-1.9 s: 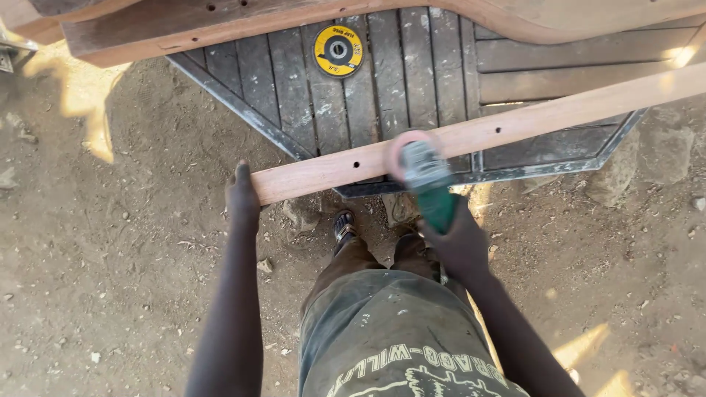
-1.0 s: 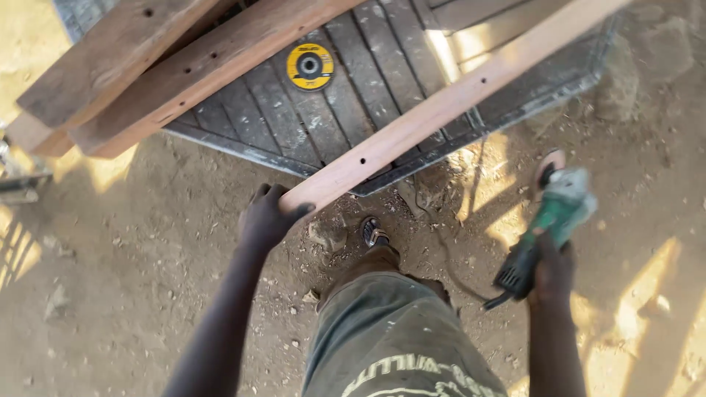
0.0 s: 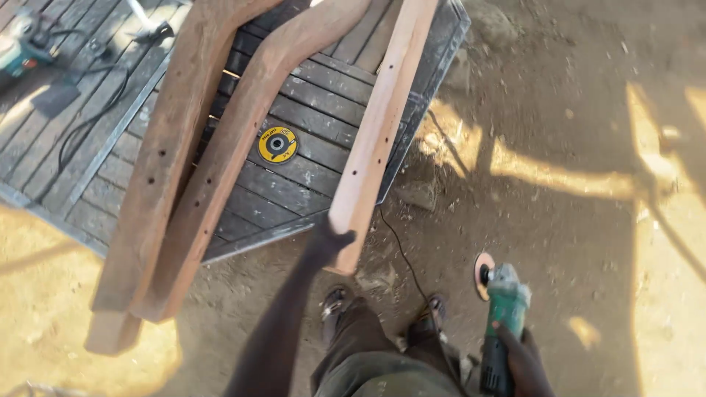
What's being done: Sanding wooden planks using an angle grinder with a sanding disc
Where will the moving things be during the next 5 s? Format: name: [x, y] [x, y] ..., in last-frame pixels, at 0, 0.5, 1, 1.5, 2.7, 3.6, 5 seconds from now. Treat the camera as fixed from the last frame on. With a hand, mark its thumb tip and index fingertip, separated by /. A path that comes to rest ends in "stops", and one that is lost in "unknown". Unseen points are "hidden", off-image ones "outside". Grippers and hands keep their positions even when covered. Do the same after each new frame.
green angle grinder with sanding disc: [504, 320] outside outside [323, 386] [304, 308] [302, 309] [399, 351]
long straight wooden plank: [403, 55] [397, 54] [401, 41] [403, 70] [405, 98] [402, 99] [410, 63]
left hand: [354, 234]/[335, 216] [355, 240]/[362, 245] [363, 243]/[342, 268] [400, 211]/[402, 187] [391, 195]/[394, 193] [390, 199]/[393, 195] [396, 199]/[395, 195]
right hand: [498, 325]/[500, 328] outside outside [312, 384]/[316, 380] [290, 302]/[304, 302] [287, 304]/[301, 302] [375, 350]/[401, 347]

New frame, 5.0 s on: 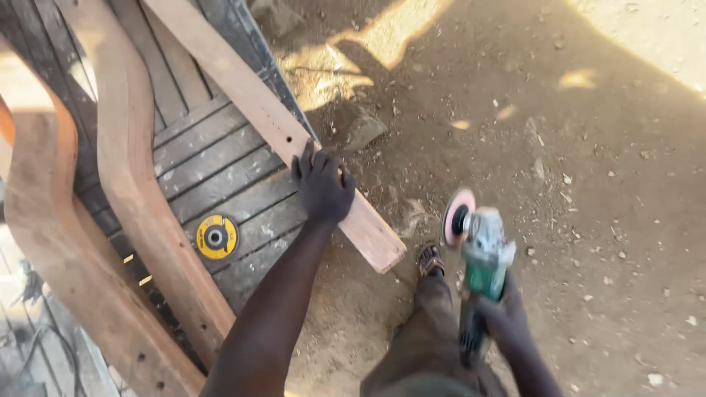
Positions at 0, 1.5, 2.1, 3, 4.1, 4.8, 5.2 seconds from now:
green angle grinder with sanding disc: [482, 273] [372, 31] [371, 138] [353, 109] outside outside outside
long straight wooden plank: [215, 61] [220, 48] [214, 55] [203, 36] [189, 18] [289, 173] [267, 138]
left hand: [345, 173]/[340, 170] [354, 277]/[365, 271] [369, 310]/[366, 283] [412, 293]/[394, 273] outside/[180, 30] [323, 187]/[283, 210] [243, 51]/[223, 72]
right hand: [465, 295]/[480, 268] [393, 52]/[377, 19] [402, 121]/[360, 117] [382, 90]/[339, 95] outside outside outside

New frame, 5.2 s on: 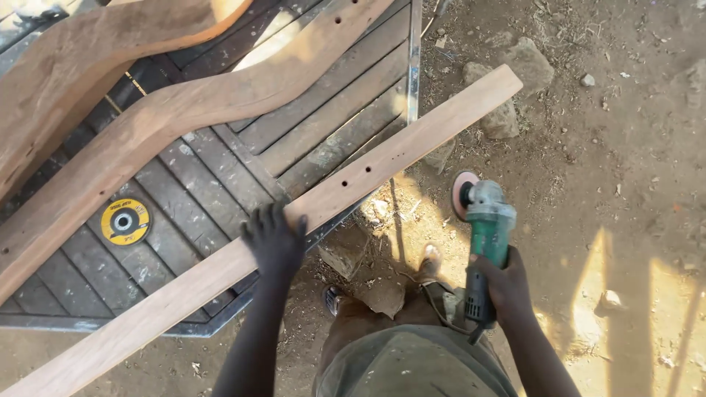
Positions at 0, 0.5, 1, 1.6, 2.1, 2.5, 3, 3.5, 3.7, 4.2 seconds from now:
green angle grinder with sanding disc: [488, 243] [546, 162] [551, 101] [531, 91] [530, 84] [538, 97] [534, 75] [528, 85] [523, 80] [516, 77]
long straight wooden plank: [204, 281] [279, 200] [447, 97] [461, 87] [445, 89] [389, 128] [427, 103] [462, 66] [461, 63] [461, 53]
left hand: [304, 216]/[278, 202] [457, 83]/[433, 85] [472, 68]/[461, 86] [460, 61]/[454, 77] [491, 71]/[471, 61] [488, 47]/[469, 60] [468, 42]/[461, 68] [469, 38]/[464, 66] stops
right hand: [467, 255]/[487, 252] [544, 168]/[534, 163] [553, 102]/[537, 107] [537, 92]/[522, 95] [533, 85]/[518, 89] [541, 101]/[533, 105] [536, 80]/[526, 82] [534, 92]/[523, 90] [528, 84]/[518, 85] [520, 81]/[509, 81]

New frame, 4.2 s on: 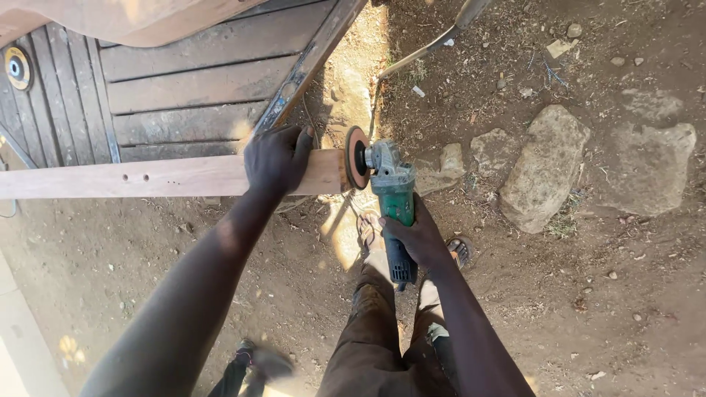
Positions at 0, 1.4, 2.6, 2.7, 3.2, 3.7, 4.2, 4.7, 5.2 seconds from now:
green angle grinder with sanding disc: [395, 207] [397, 224] [411, 221] [414, 225] [411, 195] [429, 178] [467, 183] [445, 220] [377, 250]
long straight wooden plank: [33, 183] [52, 184] [54, 199] [49, 201] [47, 204] [41, 204] [52, 200] [50, 200] [15, 212]
left hand: [311, 128]/[297, 153] [310, 130]/[296, 153] [272, 126]/[271, 135] [272, 126]/[272, 135] [273, 125]/[275, 134] [276, 126]/[275, 134] [274, 123]/[276, 133] [290, 122]/[281, 137] [301, 134]/[295, 150]
right hand: [381, 217]/[391, 203] [379, 240]/[393, 228] [417, 258]/[423, 214] [421, 264]/[426, 217] [413, 234]/[428, 195] [422, 209]/[440, 172] [448, 205]/[470, 178] [418, 232]/[443, 224] [355, 259]/[376, 244]

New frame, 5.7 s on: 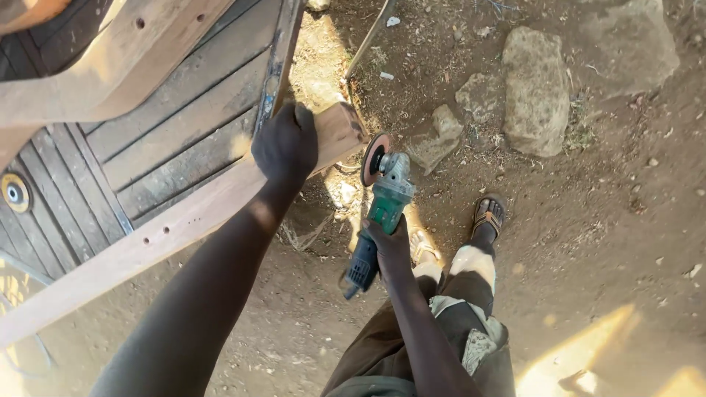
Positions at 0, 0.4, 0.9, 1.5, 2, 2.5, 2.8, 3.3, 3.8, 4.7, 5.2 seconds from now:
green angle grinder with sanding disc: [383, 215] [384, 208] [394, 204] [443, 208] [503, 208] [461, 214] [411, 226] [376, 236] [371, 236] [382, 234] [415, 228]
long straight wooden plank: [77, 287] [86, 286] [84, 283] [87, 281] [73, 262] [85, 248] [78, 252] [74, 262] [90, 260] [85, 257] [90, 254]
left hand: [301, 108]/[302, 125] [302, 107]/[304, 128] [302, 104]/[303, 127] [340, 141]/[322, 116] [334, 145]/[329, 101] [326, 119]/[311, 138] [323, 115]/[306, 140] stops
right hand: [365, 221]/[379, 209] [362, 215]/[376, 205] [371, 212]/[386, 206] [424, 221]/[439, 217] [479, 216]/[496, 214] [443, 219]/[461, 214] [392, 239]/[402, 226] [356, 249]/[371, 232] [349, 245]/[364, 231] [358, 248]/[376, 227] [397, 239]/[405, 231]

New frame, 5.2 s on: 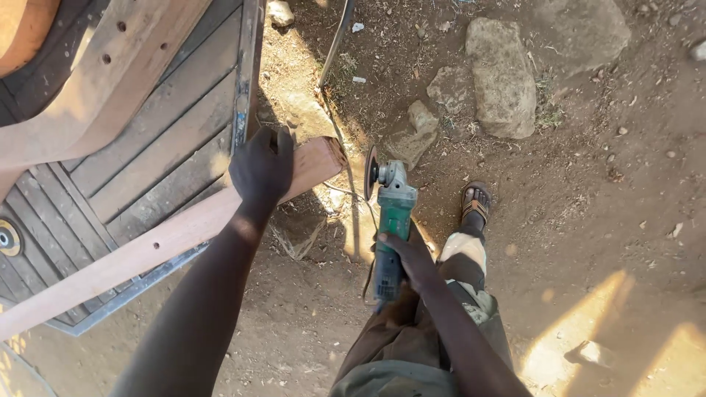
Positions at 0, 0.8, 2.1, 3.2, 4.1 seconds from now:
green angle grinder with sanding disc: [393, 223] [424, 198] [443, 173] [243, 201] [318, 177]
long straight wooden plank: [83, 287] [81, 278] [84, 280] [41, 313] [41, 313]
left hand: [285, 129]/[277, 151] [281, 132]/[274, 149] [282, 137]/[276, 151] [211, 348]/[193, 282] [298, 301]/[323, 241]
right hand: [376, 236]/[385, 227] [423, 222]/[416, 192] [428, 182]/[434, 179] [235, 216]/[235, 201] [311, 197]/[320, 178]

